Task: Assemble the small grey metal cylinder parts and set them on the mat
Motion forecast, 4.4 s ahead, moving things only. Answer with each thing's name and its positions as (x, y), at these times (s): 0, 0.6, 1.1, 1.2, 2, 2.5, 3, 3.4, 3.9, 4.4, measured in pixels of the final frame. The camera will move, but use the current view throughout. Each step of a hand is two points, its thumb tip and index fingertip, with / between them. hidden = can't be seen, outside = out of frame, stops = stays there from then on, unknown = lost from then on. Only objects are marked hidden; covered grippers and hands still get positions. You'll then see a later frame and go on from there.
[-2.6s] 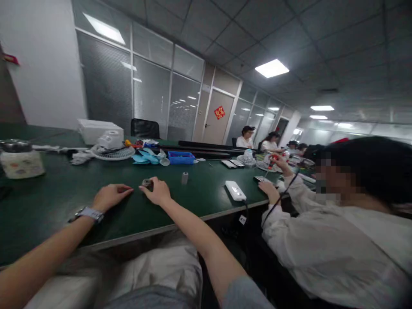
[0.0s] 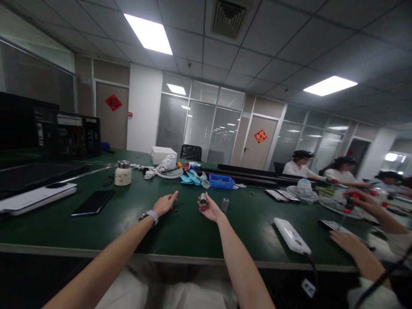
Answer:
grey metal cylinder: (203, 201) (205, 201) hidden hidden hidden hidden hidden (218, 201) stops
grey metal cylinder: (225, 204) (225, 204) (225, 204) (225, 204) (225, 204) (226, 204) (227, 203) (227, 203) (209, 205) (187, 205)
left hand: (177, 192)/(177, 201) (176, 192)/(176, 200) (176, 193)/(176, 201) (176, 193)/(176, 200) (175, 195)/(175, 198) (175, 195)/(175, 199) (175, 195)/(175, 199) (175, 196)/(175, 200) (181, 198)/(180, 199) (186, 200)/(187, 198)
right hand: (206, 193)/(200, 198) (201, 200)/(205, 200) (216, 202)/(212, 193) (210, 200)/(208, 192) (206, 194)/(204, 192) (221, 193)/(218, 191) (221, 193)/(220, 192) (225, 198)/(230, 200) (206, 207)/(211, 204) (182, 207)/(187, 204)

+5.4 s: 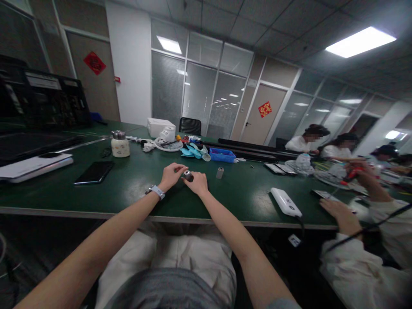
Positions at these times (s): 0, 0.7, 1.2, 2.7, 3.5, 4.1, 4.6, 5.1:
grey metal cylinder: (188, 176) (196, 174) (203, 173) (181, 183) (186, 184) (186, 187) (191, 180) (226, 175)
left hand: (187, 167)/(186, 168) (183, 176)/(180, 177) (182, 173)/(179, 175) (181, 175)/(179, 175) (177, 173)/(177, 173) (178, 173)/(178, 173) (178, 173)/(178, 174) (183, 176)/(179, 174)
right hand: (182, 179)/(189, 177) (197, 165)/(193, 173) (206, 165)/(198, 170) (191, 173)/(191, 170) (182, 182)/(182, 178) (181, 186)/(187, 183) (184, 185)/(188, 178) (223, 180)/(227, 171)

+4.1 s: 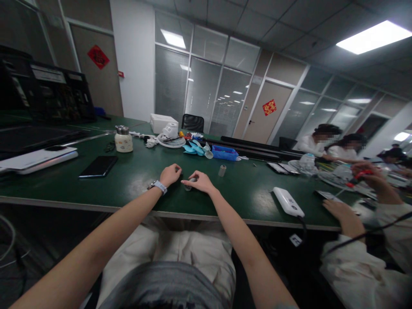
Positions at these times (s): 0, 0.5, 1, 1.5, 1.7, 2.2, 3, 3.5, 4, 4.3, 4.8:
grey metal cylinder: (189, 184) (193, 177) (229, 173) (231, 177) (231, 177) (231, 177) (231, 177) (231, 177) (232, 175) (233, 172) (234, 171)
small dark insert: hidden hidden hidden hidden hidden (198, 176) (233, 171) (232, 171) hidden hidden hidden
left hand: (181, 170)/(180, 170) (181, 170)/(180, 170) (185, 172)/(182, 170) (190, 178)/(189, 172) (195, 180)/(194, 173) (196, 179)/(194, 172) (196, 178)/(192, 174) (195, 178)/(192, 175) (195, 178)/(192, 176) (195, 178)/(192, 176) (193, 173)/(190, 168)
right hand: (183, 183)/(190, 180) (187, 182)/(191, 175) (225, 177)/(229, 168) (203, 175)/(205, 167) (191, 183)/(192, 177) (200, 175)/(200, 174) (236, 170)/(235, 169) (235, 171)/(235, 167) (230, 177)/(232, 169) (233, 174)/(235, 165) (218, 171)/(225, 163)

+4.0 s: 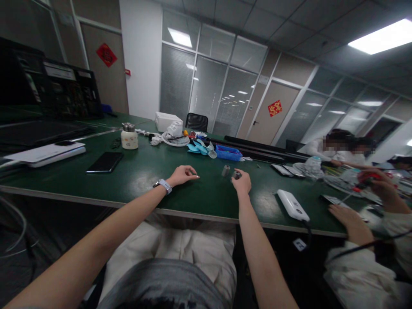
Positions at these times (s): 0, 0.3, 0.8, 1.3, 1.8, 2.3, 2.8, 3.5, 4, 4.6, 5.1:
grey metal cylinder: (226, 171) (226, 171) (225, 170) (191, 168) (191, 172) (192, 172) (195, 170) (199, 169) (207, 166) (210, 167) (210, 168)
left hand: (199, 177)/(195, 175) (199, 178)/(195, 175) (197, 172)/(193, 167) (194, 169)/(194, 163) (192, 164)/(195, 163) (193, 164)/(194, 169) (190, 167)/(188, 173) (187, 164)/(185, 169) (183, 165)/(183, 170) (191, 175)/(190, 172) (189, 175)/(189, 173)
right hand: (233, 178)/(235, 170) (237, 175)/(239, 165) (221, 171)/(229, 163) (189, 175)/(191, 165) (184, 174)/(189, 171) (189, 174)/(193, 171) (189, 173)/(192, 172) (199, 164)/(198, 169) (211, 161)/(204, 162) (214, 161)/(207, 162) (214, 162)/(208, 163)

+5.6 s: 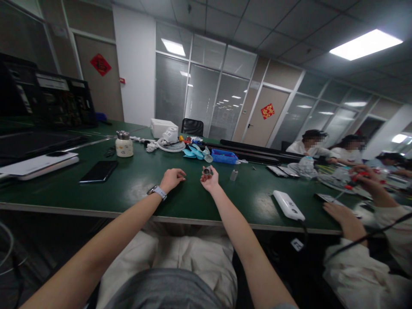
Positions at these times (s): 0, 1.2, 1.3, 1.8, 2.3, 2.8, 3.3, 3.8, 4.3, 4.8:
grey metal cylinder: (207, 173) (202, 172) (202, 171) (204, 175) (198, 176) (197, 176) (197, 178) (198, 176) stops
right hand: (210, 166)/(204, 167) (204, 166)/(200, 167) (204, 166)/(199, 167) (209, 166)/(200, 169) (198, 167)/(196, 171) (192, 175)/(195, 178) (191, 176)/(193, 174) (194, 185)/(193, 173) (195, 187)/(193, 172) (192, 180)/(196, 174)

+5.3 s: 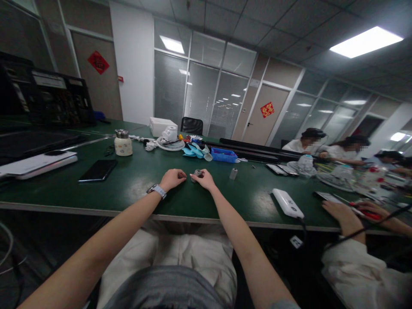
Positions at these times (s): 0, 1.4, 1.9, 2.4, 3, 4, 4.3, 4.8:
grey metal cylinder: (197, 175) (199, 174) (195, 175) (196, 175) (194, 176) (195, 175) (211, 172) (227, 172)
right hand: (191, 176)/(197, 173) (194, 177)/(199, 170) (195, 172)/(197, 171) (193, 174)/(198, 170) (189, 183)/(193, 174) (189, 182)/(192, 175) (203, 175)/(208, 171) (226, 173)/(234, 169)

